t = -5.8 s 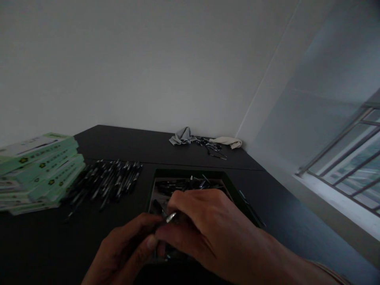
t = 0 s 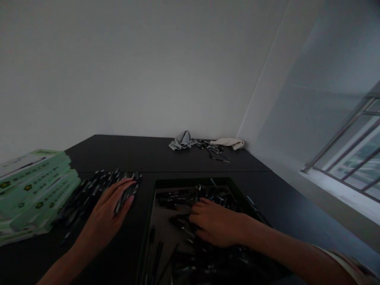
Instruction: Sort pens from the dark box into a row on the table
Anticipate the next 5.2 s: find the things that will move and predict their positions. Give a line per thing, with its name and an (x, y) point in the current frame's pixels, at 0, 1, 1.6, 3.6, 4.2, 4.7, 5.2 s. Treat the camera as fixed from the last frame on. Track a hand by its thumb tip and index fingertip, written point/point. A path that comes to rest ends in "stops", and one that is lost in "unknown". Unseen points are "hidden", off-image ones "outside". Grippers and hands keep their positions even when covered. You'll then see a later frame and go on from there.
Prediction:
black pen with clear barrel: hidden (171, 199) (168, 209) (143, 222) (132, 226) (126, 217) (124, 215)
left hand: (132, 197)/(135, 183) (138, 198)/(143, 187) (148, 221)/(155, 199) (158, 223)/(163, 234) (145, 221)/(149, 226) (143, 210)/(142, 222) (135, 215)/(137, 212)
right hand: (198, 236)/(192, 228) (176, 208)/(175, 206) (164, 208)/(166, 213) (154, 224)/(153, 222) (173, 220)/(168, 205) (198, 212)/(194, 210) (183, 209)/(180, 214)

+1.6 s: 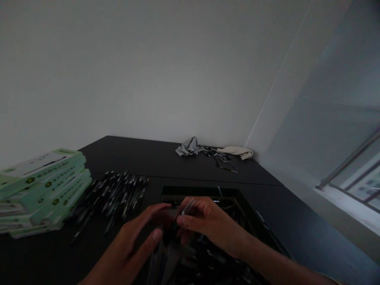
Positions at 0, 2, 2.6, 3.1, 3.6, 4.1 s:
black pen with clear barrel: (177, 219) (153, 231) (141, 233) (136, 223) (132, 221) (132, 220)
left hand: (156, 229)/(164, 207) (167, 233)/(171, 245) (154, 230)/(158, 236) (153, 218)/(150, 230) (144, 222)/(145, 218) (146, 215)/(144, 221)
right hand: (175, 219)/(176, 223) (164, 235)/(162, 232) (178, 229)/(173, 213) (204, 224)/(200, 221) (189, 219)/(186, 224) (175, 239)/(174, 237)

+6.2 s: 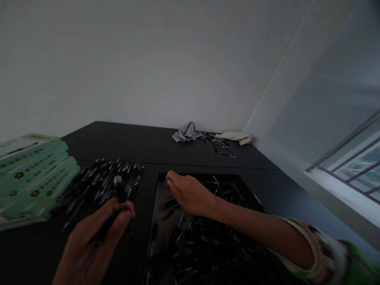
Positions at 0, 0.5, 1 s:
right hand: (170, 182)/(168, 187) (183, 203)/(180, 196) (186, 199)/(179, 197)

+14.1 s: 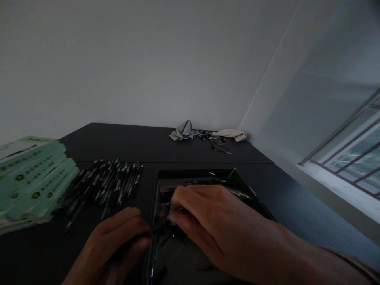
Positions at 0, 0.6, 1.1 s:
black pen with clear barrel: (144, 235) (150, 242) (149, 238)
left hand: (144, 232)/(149, 247) (148, 236)/(155, 242) (145, 231)/(152, 233)
right hand: (170, 216)/(180, 223) (179, 221)/(202, 242) (171, 211)/(191, 233)

